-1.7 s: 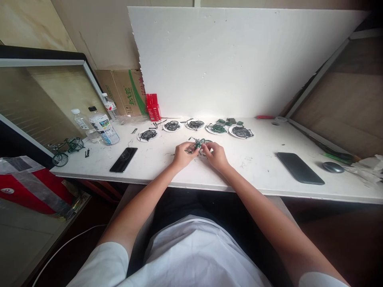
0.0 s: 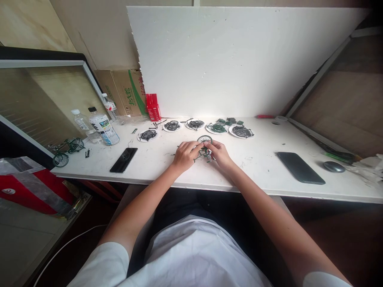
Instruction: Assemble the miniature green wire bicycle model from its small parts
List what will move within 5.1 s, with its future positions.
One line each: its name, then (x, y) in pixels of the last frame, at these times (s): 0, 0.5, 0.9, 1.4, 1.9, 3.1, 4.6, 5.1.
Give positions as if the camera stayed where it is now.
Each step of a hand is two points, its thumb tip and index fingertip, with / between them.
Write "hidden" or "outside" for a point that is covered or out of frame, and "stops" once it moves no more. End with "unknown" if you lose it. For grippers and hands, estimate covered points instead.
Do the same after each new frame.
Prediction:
left hand: (195, 150)/(205, 145) (203, 158)/(205, 137) (201, 145)/(200, 136) (201, 144)/(201, 142) (201, 147)/(201, 146) stops

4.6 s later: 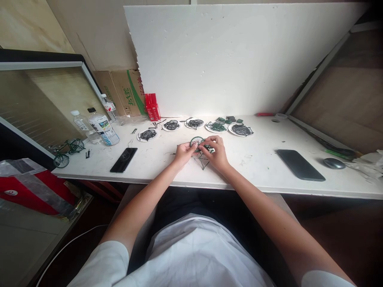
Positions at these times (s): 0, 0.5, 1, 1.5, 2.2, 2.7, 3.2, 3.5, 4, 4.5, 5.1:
right hand: (201, 146)/(200, 145) (201, 147)/(200, 146) (200, 146)/(200, 146) (209, 137)/(206, 141) (200, 145)/(201, 150) (200, 149)/(201, 151) (200, 146)/(201, 147) (199, 146)/(200, 148) (200, 145)/(201, 147) (203, 142)/(203, 149) (202, 142)/(204, 149)

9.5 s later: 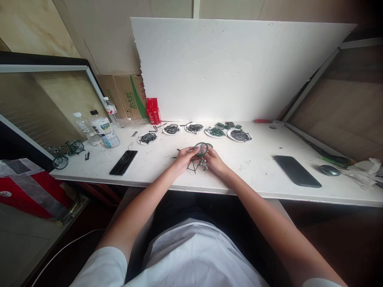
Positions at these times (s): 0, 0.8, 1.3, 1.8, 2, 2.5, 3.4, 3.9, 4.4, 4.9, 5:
left hand: (200, 148)/(201, 150) (203, 151)/(203, 150) (203, 153)/(203, 150) (202, 152)/(203, 149) (202, 152)/(203, 149) (205, 155)/(203, 151) (206, 156)/(203, 152) (205, 154)/(203, 151) (205, 157)/(203, 152) (207, 161)/(206, 157) (207, 160)/(206, 157)
right hand: (199, 149)/(201, 152) (200, 149)/(201, 152) (202, 147)/(204, 155) (201, 148)/(202, 152) (201, 148)/(202, 152) (201, 149)/(205, 157) (202, 149)/(206, 158) (203, 149)/(203, 154) (201, 150)/(205, 159) stops

